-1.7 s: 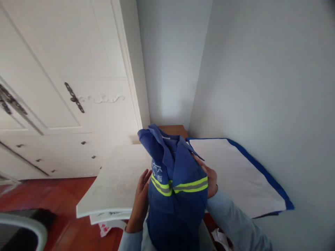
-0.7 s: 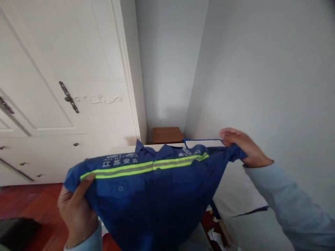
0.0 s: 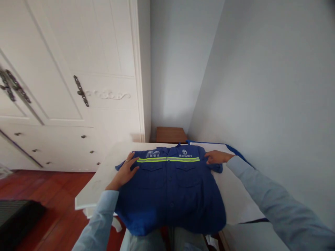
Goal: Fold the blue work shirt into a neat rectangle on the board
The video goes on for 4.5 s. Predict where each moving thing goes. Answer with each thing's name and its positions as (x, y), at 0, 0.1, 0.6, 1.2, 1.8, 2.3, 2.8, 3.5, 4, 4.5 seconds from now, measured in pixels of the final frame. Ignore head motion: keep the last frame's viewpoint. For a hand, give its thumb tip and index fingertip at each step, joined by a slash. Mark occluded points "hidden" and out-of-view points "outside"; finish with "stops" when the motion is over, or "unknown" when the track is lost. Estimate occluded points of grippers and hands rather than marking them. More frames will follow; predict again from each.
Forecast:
left hand: (136, 166)/(137, 157) (133, 163)/(133, 154) (128, 147)/(130, 146) (148, 153)/(148, 146) (149, 153)/(151, 151) (163, 150)/(162, 144) (159, 154)/(157, 154) (152, 143)/(150, 139) (157, 154)/(153, 148) (143, 155)/(142, 150)
right hand: (208, 162)/(204, 158) (200, 158)/(197, 154) (178, 152)/(173, 148) (174, 143)/(173, 142) (173, 147)/(176, 148) (174, 149)/(174, 142) (176, 149)/(175, 151) (178, 139)/(176, 137) (173, 154)/(173, 148) (185, 155)/(185, 147)

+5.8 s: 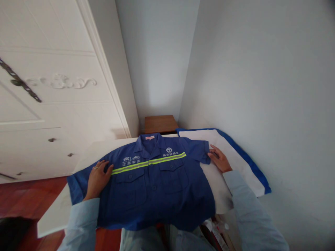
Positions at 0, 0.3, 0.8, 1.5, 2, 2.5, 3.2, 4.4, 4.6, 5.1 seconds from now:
blue work shirt with reflective stripe: (153, 184) (153, 184) (153, 184) (156, 184) (142, 192) (155, 187) (156, 186) (156, 187) (157, 188) (152, 194)
left hand: (113, 165)/(109, 162) (112, 165)/(109, 162) (112, 165)/(109, 162) (113, 166)/(110, 162) (115, 167)/(112, 162) (115, 167)/(112, 162) (111, 166)/(112, 163) (86, 180)/(75, 186) (83, 177)/(79, 178) (107, 175)/(111, 165)
right hand: (208, 153)/(210, 145) (208, 154)/(209, 146) (207, 156)/(209, 145) (207, 153)/(208, 146) (178, 180)/(171, 155) (181, 176)/(177, 165) (183, 142)/(180, 139) (169, 169)/(167, 158) stops

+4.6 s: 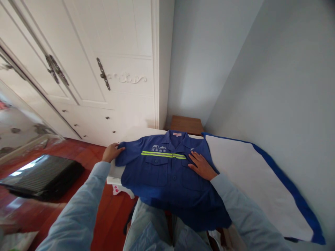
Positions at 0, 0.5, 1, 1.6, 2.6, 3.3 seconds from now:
blue work shirt with reflective stripe: (173, 178) (173, 176) (173, 178) (166, 175) (167, 173) (171, 174)
left hand: (124, 147)/(121, 147) (144, 148)/(146, 143) (134, 169)/(138, 160) (128, 165)/(133, 162) (132, 160)/(133, 162) (133, 160)/(132, 160)
right hand: (188, 165)/(188, 155) (188, 165)/(188, 156) (188, 165)/(189, 156) (140, 153)/(141, 143) (142, 157)/(142, 147) (189, 210)/(182, 194)

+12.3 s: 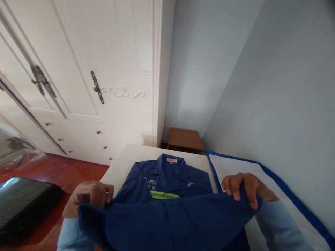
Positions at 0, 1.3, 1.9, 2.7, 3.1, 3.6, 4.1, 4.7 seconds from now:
blue work shirt with reflective stripe: (167, 204) (169, 195) (173, 197) (168, 196) stops
right hand: (266, 209)/(259, 212) (209, 179)/(211, 169) (215, 165)/(215, 161) (178, 187)/(182, 172) (186, 190)/(188, 176) (185, 184)/(186, 171) (185, 184)/(186, 171) (171, 167)/(174, 158)

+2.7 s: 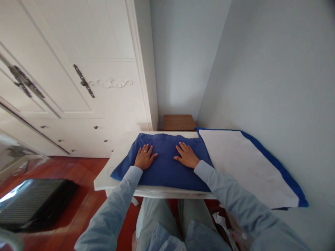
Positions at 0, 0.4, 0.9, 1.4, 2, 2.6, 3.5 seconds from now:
left hand: (157, 153)/(153, 145) (157, 154)/(153, 147) (154, 155)/(149, 147) (151, 157)/(145, 149) (167, 144)/(164, 137) (166, 145)/(164, 138) (159, 145)/(157, 138)
right hand: (173, 157)/(176, 147) (180, 159)/(182, 150) (179, 155)/(180, 146) (179, 155)/(179, 146) (166, 144)/(168, 137) (166, 145)/(168, 139) (181, 199)/(176, 197)

